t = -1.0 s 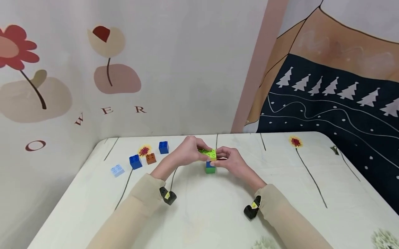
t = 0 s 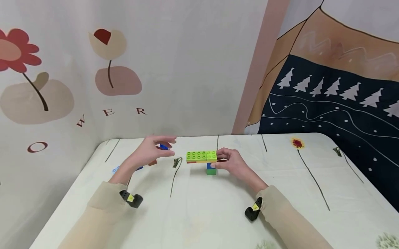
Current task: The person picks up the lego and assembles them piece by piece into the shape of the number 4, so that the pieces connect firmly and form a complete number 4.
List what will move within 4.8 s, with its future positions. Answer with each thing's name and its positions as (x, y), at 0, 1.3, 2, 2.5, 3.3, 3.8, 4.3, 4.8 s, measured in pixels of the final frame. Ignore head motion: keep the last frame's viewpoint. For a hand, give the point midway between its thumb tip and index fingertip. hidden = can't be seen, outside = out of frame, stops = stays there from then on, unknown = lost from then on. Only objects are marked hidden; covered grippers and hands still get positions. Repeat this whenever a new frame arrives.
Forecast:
dark blue lego brick: (136, 163) (136, 163) (135, 161) (136, 154) (165, 149) (184, 143) (202, 145) (207, 147)
left hand: (170, 147) (132, 158) (130, 161) (131, 153) (160, 150) (180, 141) (197, 142) (201, 144)

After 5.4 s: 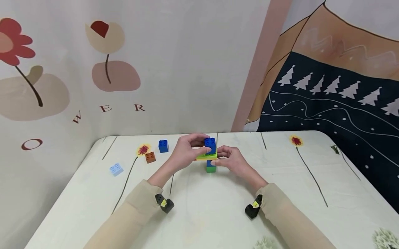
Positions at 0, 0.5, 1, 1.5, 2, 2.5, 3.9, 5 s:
dark blue lego brick: (163, 146) (163, 146) (163, 146) (163, 146) (163, 146) (163, 146) (164, 147) (190, 148)
left hand: (204, 143) (206, 146) (207, 148) (205, 147) (160, 127) (149, 136) (160, 144) (185, 146)

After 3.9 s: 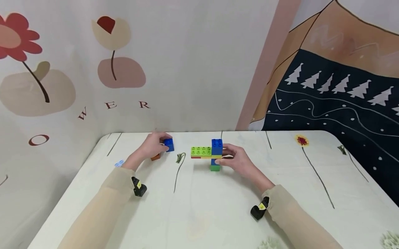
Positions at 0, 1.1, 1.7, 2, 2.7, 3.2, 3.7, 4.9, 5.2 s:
dark blue lego brick: (168, 145) (195, 146) stops
left hand: (164, 142) (190, 144) (190, 145) (191, 145) (192, 146) (181, 144) (149, 145) (150, 152) (154, 150)

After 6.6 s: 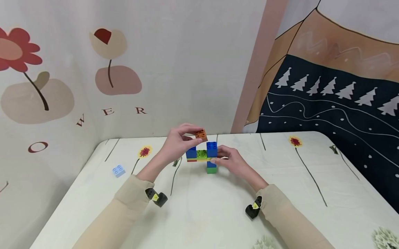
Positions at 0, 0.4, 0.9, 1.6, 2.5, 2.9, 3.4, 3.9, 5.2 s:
brown lego brick: (201, 136) (208, 139) (211, 141) stops
left hand: (197, 135) (204, 138) (207, 142) (208, 143) (208, 143) (200, 141) (167, 143) (118, 157) (113, 170)

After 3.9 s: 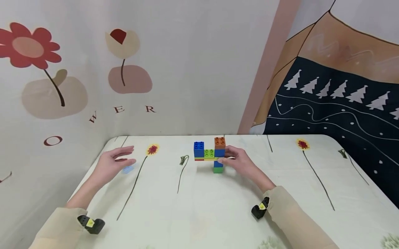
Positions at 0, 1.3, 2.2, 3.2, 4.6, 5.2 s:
light blue lego brick: (127, 168) (129, 166) (179, 147) (199, 144) stops
left hand: (128, 154) (123, 166) (173, 147) (193, 143) (195, 145) (191, 151)

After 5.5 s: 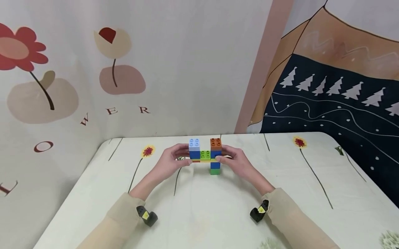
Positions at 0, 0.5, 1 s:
dark blue lego brick: (216, 154) (215, 145) (213, 143)
dark blue lego brick: (195, 155) (194, 147) (196, 145)
brown lego brick: (216, 144) (214, 136) (213, 136)
right hand: (210, 152) (210, 144) (211, 143)

